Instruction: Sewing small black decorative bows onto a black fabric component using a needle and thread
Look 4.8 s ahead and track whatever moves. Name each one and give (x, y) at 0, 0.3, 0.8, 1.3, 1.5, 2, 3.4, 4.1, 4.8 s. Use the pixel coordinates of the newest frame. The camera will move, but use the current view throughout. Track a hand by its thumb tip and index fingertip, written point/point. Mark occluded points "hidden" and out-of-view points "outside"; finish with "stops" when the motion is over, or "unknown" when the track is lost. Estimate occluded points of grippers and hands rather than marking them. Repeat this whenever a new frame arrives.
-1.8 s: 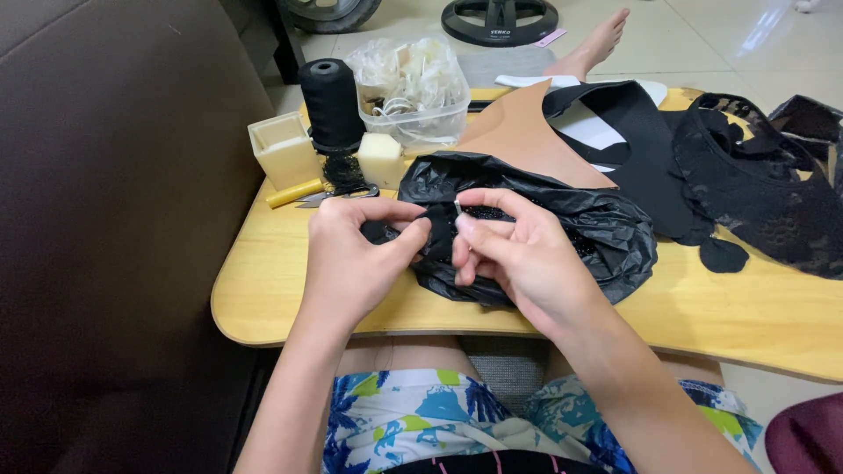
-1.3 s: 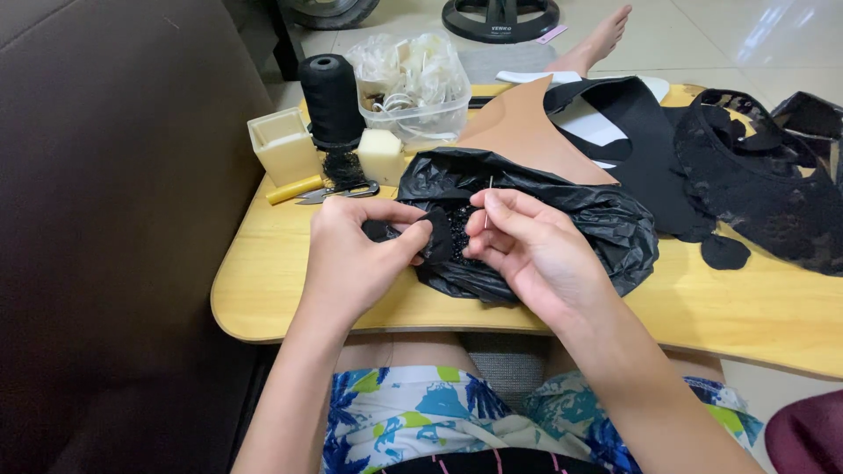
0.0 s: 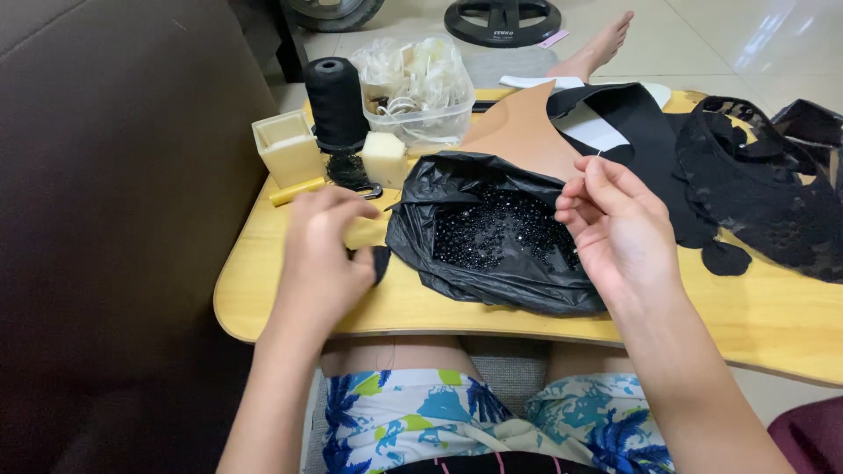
black beaded bow with rhinestone: (371, 261) (321, 221) (293, 220) (334, 251) stops
threaded sewing needle: (597, 161) hidden hidden hidden hidden (470, 188) hidden hidden hidden
black-handled metal thread snips: (353, 192) (353, 192) (319, 189) (333, 165) (342, 187) (359, 227) (351, 176) (336, 208) (336, 208)
left hand: (361, 256)/(377, 221) (393, 251)/(388, 251) (379, 235)/(374, 242) (361, 219)/(359, 225) (349, 208)/(349, 215) (349, 207)/(351, 217) (361, 220)/(360, 227) (350, 195)/(350, 193) (415, 195)/(427, 182)
right hand: (597, 161)/(583, 159) (568, 175)/(563, 167) (363, 198)/(363, 192) (387, 152)/(390, 158) (387, 179)/(398, 205) (369, 226)/(408, 251) (371, 181)/(390, 177) (470, 180)/(462, 190) (633, 134)/(602, 163)

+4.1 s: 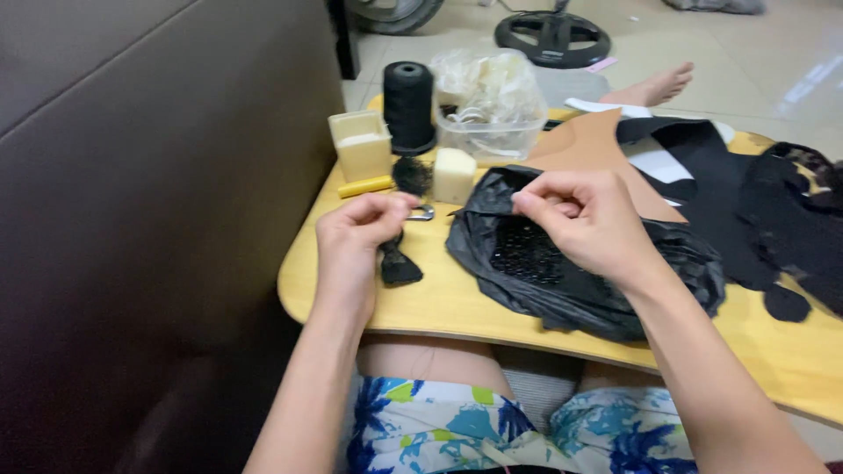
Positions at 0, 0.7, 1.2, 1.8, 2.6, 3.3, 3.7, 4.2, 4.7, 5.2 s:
threaded sewing needle: hidden hidden hidden hidden hidden (544, 266) (558, 250) (576, 231) (576, 232) (563, 224)
left hand: (407, 208)/(407, 206) (468, 213)/(477, 202) (525, 237)/(482, 202) (518, 246)/(485, 205) (531, 253)/(518, 227) (534, 229)/(533, 231) (565, 262)/(542, 255) (578, 242)/(575, 227) (576, 243)/(578, 230) (561, 243)/(565, 241)
right hand: (524, 205)/(516, 214) (699, 177)/(664, 201) (551, 252)/(551, 242) (529, 253)/(529, 223) (560, 238)/(557, 240) (564, 261)/(565, 274) (591, 221)/(592, 230) (575, 235)/(576, 235) (568, 247)/(566, 242) (568, 228)/(571, 221)

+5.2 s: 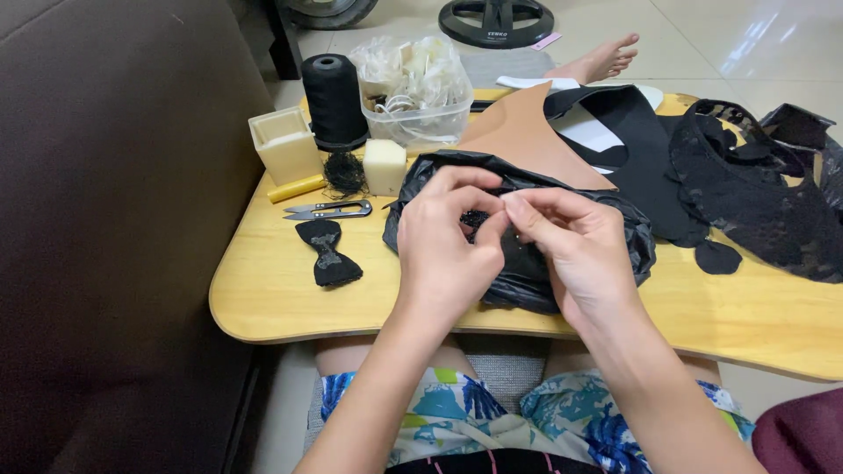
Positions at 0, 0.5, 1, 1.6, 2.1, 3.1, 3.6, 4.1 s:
black beaded bow with rhinestone: (327, 252) (327, 252) (327, 252) (327, 252) (327, 252) (351, 203) (441, 204) (451, 208)
threaded sewing needle: (502, 198) hidden hidden (491, 234) (496, 227) hidden hidden hidden
left hand: (500, 217)/(503, 214) (421, 248)/(419, 257) (427, 243)/(432, 247) (478, 241)/(480, 234) (473, 231)/(474, 229) (330, 185)/(340, 186) (422, 186)/(433, 184) (435, 192)/(442, 189)
right hand: (508, 202)/(512, 194) (632, 151)/(624, 167) (589, 169)/(582, 176) (501, 238)/(500, 247) (510, 229)/(507, 238) (496, 219)/(491, 206) (510, 212)/(490, 201) (506, 180)/(497, 182)

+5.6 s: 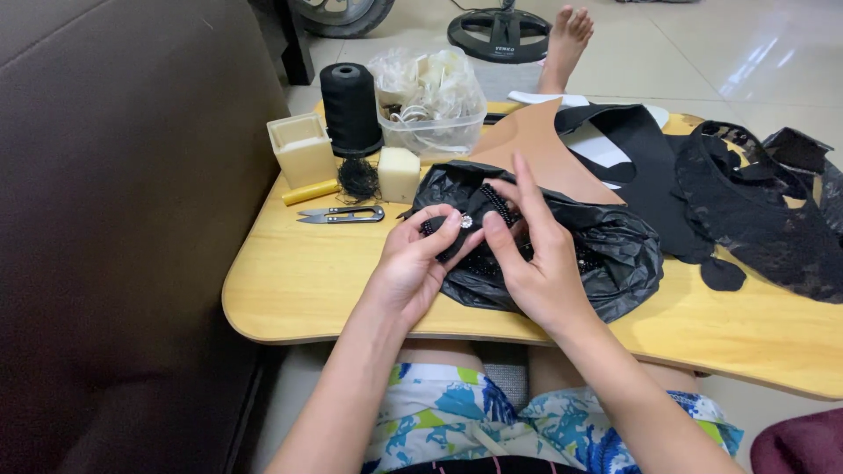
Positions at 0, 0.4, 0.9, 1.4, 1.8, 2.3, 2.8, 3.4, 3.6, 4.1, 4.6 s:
black beaded bow with rhinestone: (466, 221) (475, 229) (471, 227) (470, 228) (470, 227) (473, 227) (471, 225) (470, 225) (470, 225) (468, 224) (478, 234)
left hand: (455, 213)/(454, 212) (466, 219)/(467, 215) (463, 218)/(462, 216) (459, 220)/(458, 217) (458, 221)/(457, 218) (459, 220)/(460, 217) (459, 218)/(458, 215) (458, 217)/(458, 214) (460, 217)/(459, 215) (457, 217)/(458, 215) (469, 225)/(472, 216)
right hand: (490, 219)/(514, 154) (488, 230)/(486, 183) (481, 240)/(485, 173) (482, 238)/(483, 182) (474, 239)/(489, 165) (491, 230)/(516, 161) (479, 238)/(482, 180) (473, 244)/(492, 172) (473, 246)/(488, 175) (469, 252)/(481, 181) (501, 220)/(489, 182)

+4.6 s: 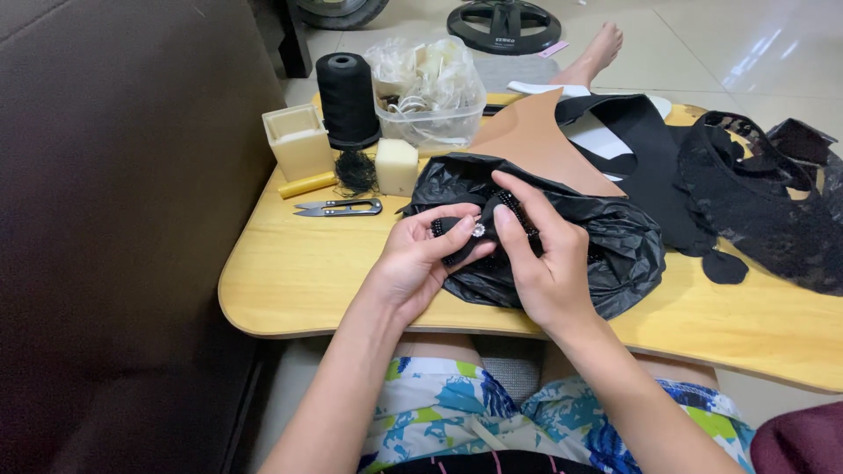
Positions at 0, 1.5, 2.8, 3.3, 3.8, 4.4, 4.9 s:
black beaded bow with rhinestone: (479, 229) (495, 231) (523, 223) (522, 223) (523, 220) (510, 227) (496, 231)
left hand: (470, 220)/(473, 211) (454, 199)/(478, 207) (470, 222)/(476, 217) (476, 231)/(478, 225) (474, 227)/(475, 218) (459, 207)/(472, 209) (487, 234)/(484, 223)
right hand: (503, 215)/(490, 176) (516, 198)/(499, 233) (557, 190)/(532, 225) (555, 192)/(532, 226) (557, 190)/(532, 225) (539, 194)/(517, 232) (524, 200)/(502, 231)

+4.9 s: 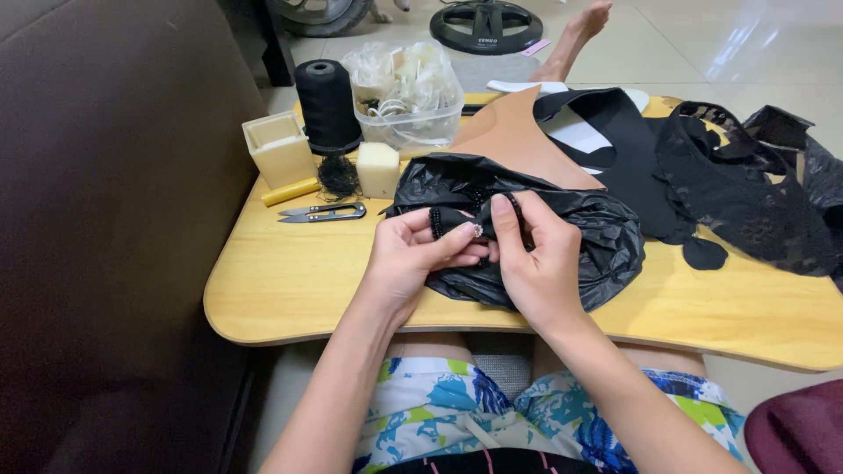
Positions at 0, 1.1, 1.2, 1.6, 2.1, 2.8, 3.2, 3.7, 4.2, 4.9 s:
black beaded bow with rhinestone: (477, 228) (460, 216) (459, 216) (457, 217) (474, 231) (446, 223) stops
left hand: (469, 231)/(466, 220) (451, 213)/(458, 206) (450, 214)/(457, 207) (447, 214)/(455, 206) (471, 235)/(468, 224) (460, 222)/(452, 196) stops
right hand: (501, 195)/(482, 227) (465, 233)/(474, 165) (465, 238)/(475, 169) (453, 237)/(473, 169) (486, 216)/(469, 184) (450, 196)/(464, 163) (446, 196)/(458, 166) (457, 199)/(457, 175) (468, 200)/(461, 184) (456, 214)/(452, 189)

